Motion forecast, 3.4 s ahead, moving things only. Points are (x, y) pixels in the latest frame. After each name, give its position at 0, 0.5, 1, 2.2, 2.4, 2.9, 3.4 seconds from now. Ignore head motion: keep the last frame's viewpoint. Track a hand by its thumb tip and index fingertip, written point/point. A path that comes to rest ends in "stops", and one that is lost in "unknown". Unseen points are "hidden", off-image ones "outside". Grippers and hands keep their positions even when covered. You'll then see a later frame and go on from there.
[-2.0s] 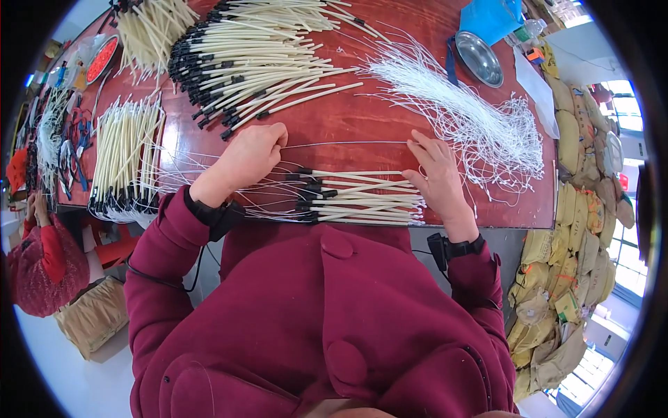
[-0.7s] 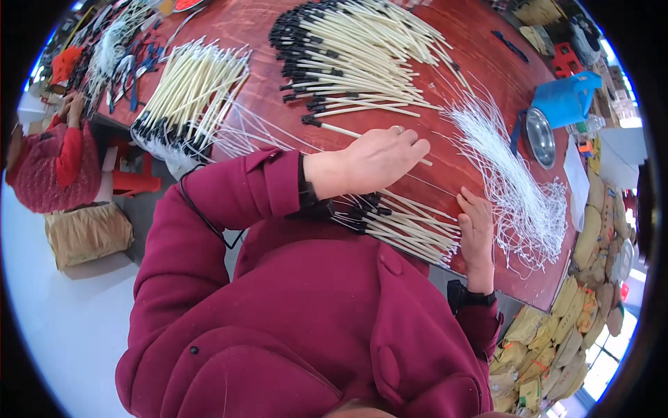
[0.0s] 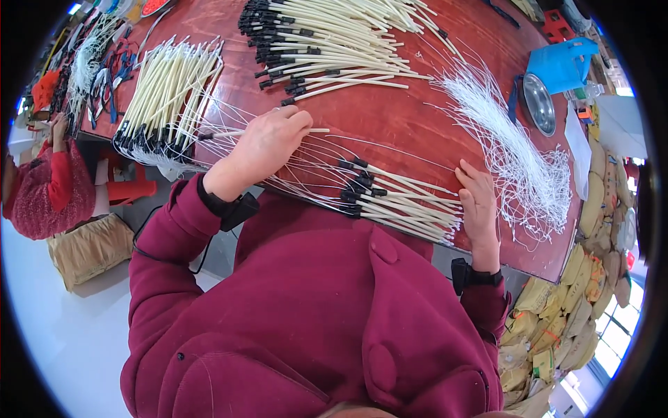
thin white string: (390, 147) (390, 148) (391, 142) (328, 137) (332, 130) (342, 127) (275, 125)
cream tube with black tip: (263, 132) (260, 140) (261, 136) (392, 143) (392, 142) (388, 142) (397, 176)
left hand: (305, 130)/(305, 126) (301, 135)/(301, 132) (303, 132)/(302, 128) (346, 114)/(347, 103) (336, 121)/(335, 112) (343, 131)/(343, 113) (191, 122)/(188, 110)
right hand: (457, 188)/(459, 170) (460, 187)/(459, 170) (460, 186)/(458, 170) (437, 177)/(450, 144) (425, 167)/(429, 139) (421, 161)/(426, 159) (430, 219)/(439, 205)

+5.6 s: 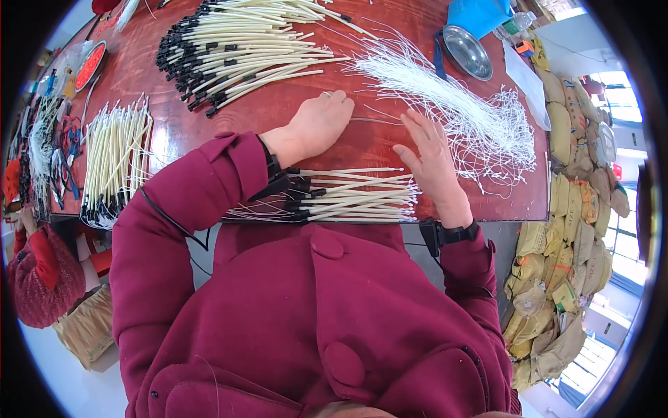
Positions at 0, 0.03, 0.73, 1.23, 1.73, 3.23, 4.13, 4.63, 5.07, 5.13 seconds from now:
thin white string: (371, 119) (371, 123) (338, 135) (338, 136) (337, 138) (339, 134) (250, 126) (219, 137) (235, 161) hidden
cream tube with black tip: (263, 82) (263, 82) (263, 82) (263, 82) (258, 92) (242, 141) (297, 127) (344, 158) (346, 172) (346, 172)
left hand: (340, 120)/(342, 112) (341, 121)/(343, 113) (272, 134)/(271, 129) (300, 104)/(296, 90) (300, 96)/(303, 88) (272, 138)/(275, 132) (248, 124)/(245, 120) (94, 135)/(91, 135) (263, 114)/(256, 103) (316, 123)/(311, 109)
right hand: (400, 146)/(407, 116) (400, 147)/(407, 116) (394, 166)/(399, 135) (395, 170)/(399, 139) (398, 166)/(401, 139) (388, 171)/(394, 138) (349, 136)/(346, 128) (407, 167)/(408, 166) (408, 168)/(408, 145) (408, 164)/(407, 139)

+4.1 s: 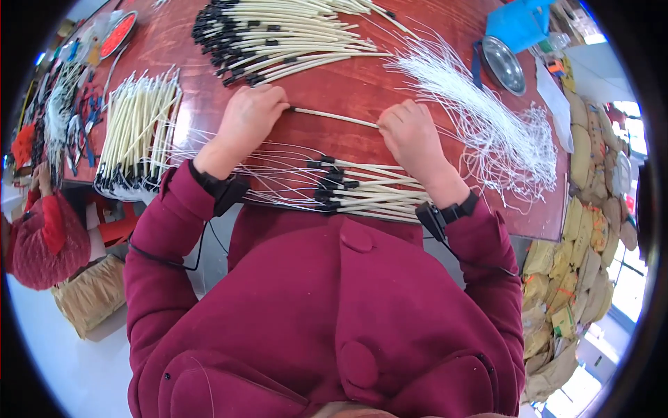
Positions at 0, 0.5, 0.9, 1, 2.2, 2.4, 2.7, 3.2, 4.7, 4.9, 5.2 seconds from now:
thin white string: (286, 109) (255, 116) (268, 142) hidden hidden hidden hidden hidden hidden hidden hidden
cream tube with black tip: (334, 116) (379, 153) (379, 167) (379, 167) (379, 167) (379, 167) (379, 167) (379, 167) hidden hidden hidden
thin white string: hidden hidden hidden hidden (371, 127) (368, 128) (369, 127) (363, 127) (361, 125) (363, 126) (341, 132)
cream tube with black tip: hidden hidden hidden hidden hidden hidden hidden (306, 66) (224, 133) (229, 131) (235, 129)
left hand: (284, 106)/(281, 102) (118, 102)/(115, 102) (303, 98)/(296, 86) (355, 115)/(351, 100) (297, 112)/(296, 107) (296, 115)/(294, 107) (297, 116)/(294, 108) (318, 70)/(318, 65) (245, 129)/(247, 124) unknown
right hand: (385, 132)/(382, 123) (440, 171)/(441, 170) (440, 172)/(443, 149) (441, 167)/(442, 143) (425, 174)/(436, 141) (423, 180)/(432, 141) (427, 183)/(437, 140) (428, 178)/(439, 139) (427, 171)/(440, 137) (426, 171)/(439, 137) unknown

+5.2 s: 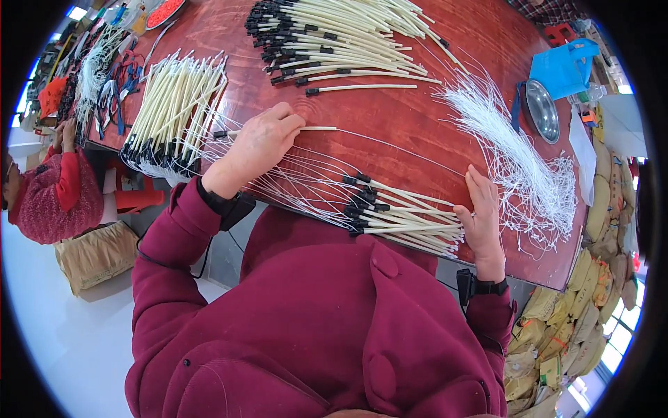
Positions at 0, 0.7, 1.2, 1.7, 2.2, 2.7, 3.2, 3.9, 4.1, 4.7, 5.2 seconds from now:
thin white string: (376, 151) (322, 157) (337, 136) (286, 140) (326, 157) hidden hidden hidden hidden hidden hidden
cream tube with black tip: (274, 130) (385, 149) (382, 148) (409, 191) (408, 194) (408, 194) (408, 194) (408, 194) (408, 194) hidden hidden
thin white string: hidden hidden hidden hidden hidden (453, 144) (408, 150) (405, 144) (409, 146) (397, 140) (400, 137)
cream tube with black tip: (361, 87) (361, 87) (361, 87) (361, 87) (361, 87) (361, 87) (361, 87) (361, 87) (360, 88) (258, 130) (266, 131)
left hand: (299, 130)/(303, 126) (346, 122)/(343, 117) (341, 139)/(342, 125) (206, 108)/(204, 105) (358, 127)/(357, 112) (419, 132)/(421, 126) (335, 139)/(335, 136) (364, 94)/(361, 84) (380, 89)/(381, 82) (282, 125)/(282, 121) (290, 128)/(289, 125)

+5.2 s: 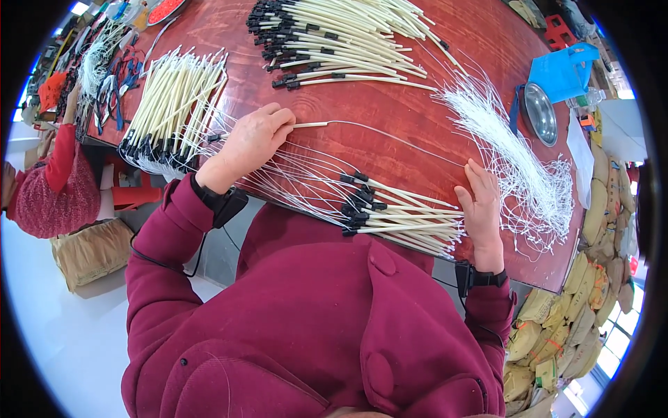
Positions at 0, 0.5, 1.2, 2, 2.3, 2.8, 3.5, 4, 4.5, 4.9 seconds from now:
thin white string: (399, 138) (397, 137) (435, 151) (352, 114) (359, 118) (364, 139) (278, 136) hidden hidden hidden
cream tube with black tip: (266, 129) (266, 128) (360, 121) (396, 125) (391, 136) (387, 158) (402, 189) (407, 194) stops
thin white string: hidden hidden hidden hidden hidden hidden hidden hidden (478, 153) (423, 157)
left hand: (289, 127)/(289, 124) (288, 125)/(288, 121) (380, 134)/(384, 130) (352, 119)/(352, 105) (363, 128)/(364, 115) (362, 133)/(361, 126) (189, 104)/(191, 94) (444, 134)/(448, 125) (466, 136)/(468, 132) (370, 124)/(370, 124)
right hand: (457, 186)/(469, 167) (457, 187)/(468, 166) (448, 189)/(461, 161) (431, 169)/(435, 140) (423, 157)/(428, 129) (412, 166)/(413, 159) (438, 218)/(442, 203) (450, 204)/(460, 181) (473, 193)/(484, 174) (459, 189)/(471, 168)

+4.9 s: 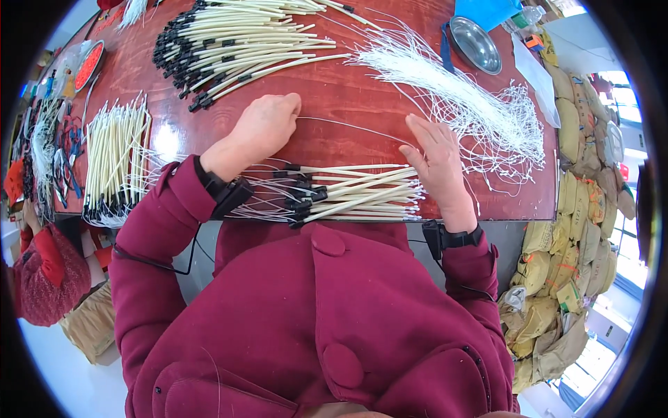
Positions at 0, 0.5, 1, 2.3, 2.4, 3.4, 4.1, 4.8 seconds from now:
thin white string: (355, 126) (333, 136) (343, 130) (330, 119) (328, 118) (332, 119) (331, 118) (331, 113)
cream tube with black tip: (269, 70) (269, 70) (269, 70) (269, 70) (269, 70) (191, 135) (193, 145) (194, 143)
left hand: (292, 112)/(293, 112) (274, 122)/(274, 121) (274, 122)/(273, 121) (258, 102)/(250, 94) (260, 95)/(250, 86) (223, 120)/(221, 115) (226, 135)/(223, 130) (226, 132)/(225, 126)
right hand: (404, 147)/(411, 121) (390, 172)/(393, 143) (408, 163)/(403, 143) (400, 158)/(408, 123) stops

